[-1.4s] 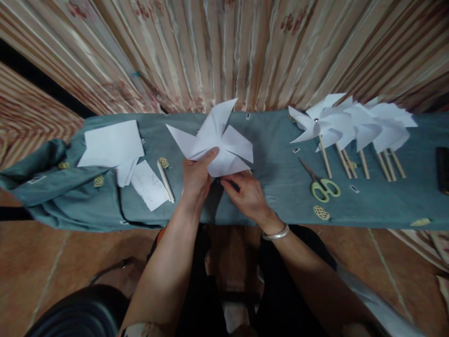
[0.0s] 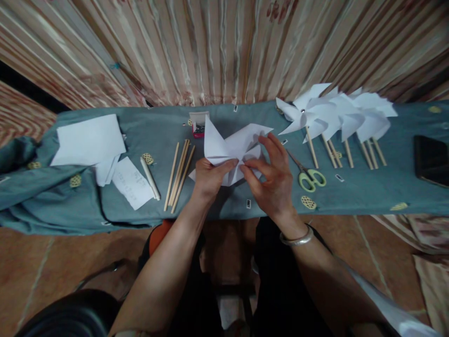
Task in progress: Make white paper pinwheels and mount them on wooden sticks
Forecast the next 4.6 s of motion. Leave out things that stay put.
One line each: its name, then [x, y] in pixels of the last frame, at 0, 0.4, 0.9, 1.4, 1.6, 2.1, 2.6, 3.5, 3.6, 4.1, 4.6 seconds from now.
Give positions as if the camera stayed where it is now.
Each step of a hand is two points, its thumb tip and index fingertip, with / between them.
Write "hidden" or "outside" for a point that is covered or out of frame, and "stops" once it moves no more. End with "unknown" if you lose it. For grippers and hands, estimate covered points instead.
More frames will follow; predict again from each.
white paper pinwheel: [237, 159] [238, 160] [237, 162] [214, 150] [190, 141] [180, 139] [178, 139] [194, 146] [199, 147] [205, 154] [198, 154]
left hand: [240, 161]/[233, 157] [241, 163]/[233, 157] [243, 164]/[235, 158] [217, 150]/[209, 141] [195, 140]/[178, 123] [184, 135]/[170, 122] [185, 140]/[173, 127] [197, 147]/[190, 137] [202, 149]/[196, 142] [208, 156]/[200, 141] [202, 154]/[190, 137]
right hand: [245, 166]/[240, 168] [245, 165]/[241, 167] [243, 167]/[237, 166] [249, 165]/[243, 161] [244, 164]/[239, 162] [206, 177]/[203, 175] [206, 178]/[200, 175] [217, 185]/[210, 185] [220, 186]/[214, 186] [233, 184]/[225, 179] [225, 181]/[223, 184]

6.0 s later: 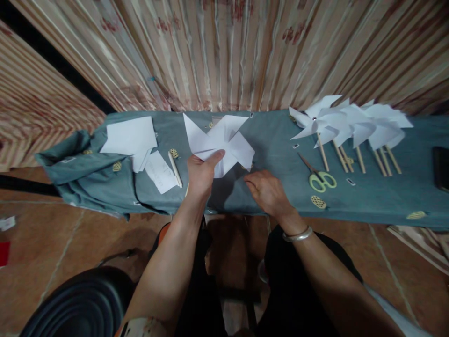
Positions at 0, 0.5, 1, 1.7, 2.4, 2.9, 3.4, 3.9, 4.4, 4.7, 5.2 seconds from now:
white paper pinwheel: [223, 148] [243, 158] [259, 168] [256, 169] [258, 170] [258, 170] [263, 174] stops
small metal thumbtack: hidden [255, 177] [264, 176] [264, 178] [263, 178] [260, 173] [264, 176] stops
left hand: [227, 148]/[218, 138] [246, 161]/[243, 158] [265, 175]/[260, 169] [265, 177]/[259, 174] [270, 180]/[261, 174] [264, 173]/[256, 166] [267, 177]/[259, 172] [267, 178]/[257, 174] stops
right hand: [248, 181]/[243, 185] [259, 181]/[254, 175] [269, 178]/[269, 165] [266, 179]/[267, 169] [265, 179]/[268, 171] [276, 172]/[292, 151] [267, 179]/[266, 175] stops

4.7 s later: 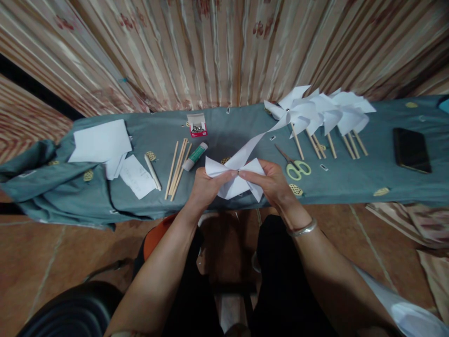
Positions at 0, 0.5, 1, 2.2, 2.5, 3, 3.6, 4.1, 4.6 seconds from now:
small metal thumbtack: [239, 172] [238, 171] hidden hidden hidden hidden [236, 170] [234, 173] [229, 173]
left hand: [239, 173]/[231, 175] [238, 173]/[232, 173] [239, 172]/[234, 172] [236, 171]/[231, 173] [237, 171]/[231, 173] [237, 171]/[230, 174] [239, 170]/[232, 167] [236, 173]/[231, 168] [228, 172]/[226, 170]

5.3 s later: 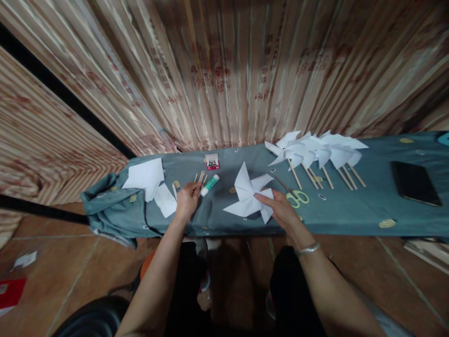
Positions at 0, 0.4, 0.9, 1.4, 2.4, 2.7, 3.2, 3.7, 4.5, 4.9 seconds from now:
white paper pinwheel: [251, 194] [254, 195] [256, 196] [244, 213] [246, 215] [246, 213] stops
wooden stick: [201, 186] [198, 197] [199, 196] [214, 199] [246, 205] [246, 204] stops
left hand: [198, 189]/[203, 185] [204, 182]/[206, 183] [205, 179]/[205, 176] unknown
right hand: [255, 195]/[257, 196] [257, 195]/[260, 196] [259, 198]/[260, 197] [247, 212]/[247, 210] [253, 213]/[248, 201] [253, 210]/[248, 201] [252, 209]/[250, 203] stops

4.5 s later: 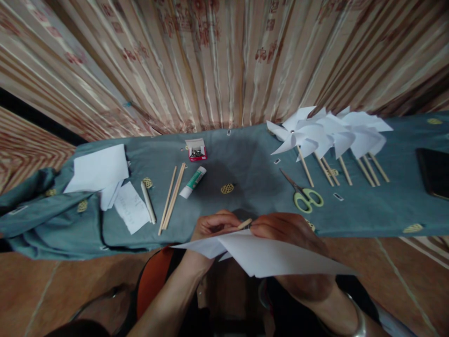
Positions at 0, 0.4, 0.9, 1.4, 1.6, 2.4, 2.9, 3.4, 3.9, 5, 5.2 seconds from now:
white paper pinwheel: [247, 252] [246, 250] [244, 254] [246, 256] [246, 257] [244, 233] [245, 224] [239, 234] stops
wooden stick: [243, 226] [243, 225] [240, 225] [241, 229] [242, 230] [226, 265] [217, 287] [225, 296] [227, 303] [234, 295] [234, 296]
left hand: [243, 229]/[240, 229] [243, 228]/[239, 228] [243, 230]/[236, 228] [242, 234]/[235, 233] [244, 236]/[237, 234] [242, 237]/[234, 236] [250, 244]/[241, 226] [244, 251]/[236, 237] [244, 265]/[237, 248] [247, 264]/[234, 236] [246, 266]/[234, 238]
right hand: [257, 240]/[254, 232] [258, 239]/[252, 232] [255, 242]/[248, 234] [255, 245]/[249, 237] [257, 244]/[252, 238] [252, 231]/[254, 236] [248, 231]/[250, 224] [240, 244]/[243, 230] [234, 240]/[239, 230] [242, 231]/[241, 231] [242, 231]/[241, 231]

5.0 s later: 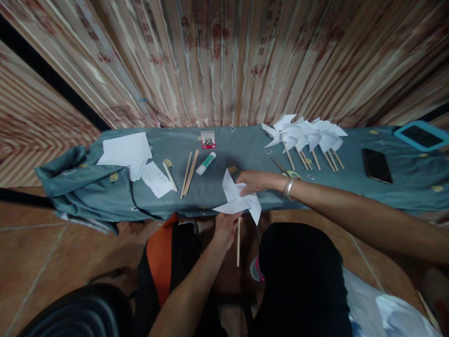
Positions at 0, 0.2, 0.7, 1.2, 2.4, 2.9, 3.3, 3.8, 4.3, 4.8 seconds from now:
left hand: [249, 211]/[238, 200] [248, 212]/[238, 201] [246, 214]/[246, 215] [246, 213]/[248, 221] stops

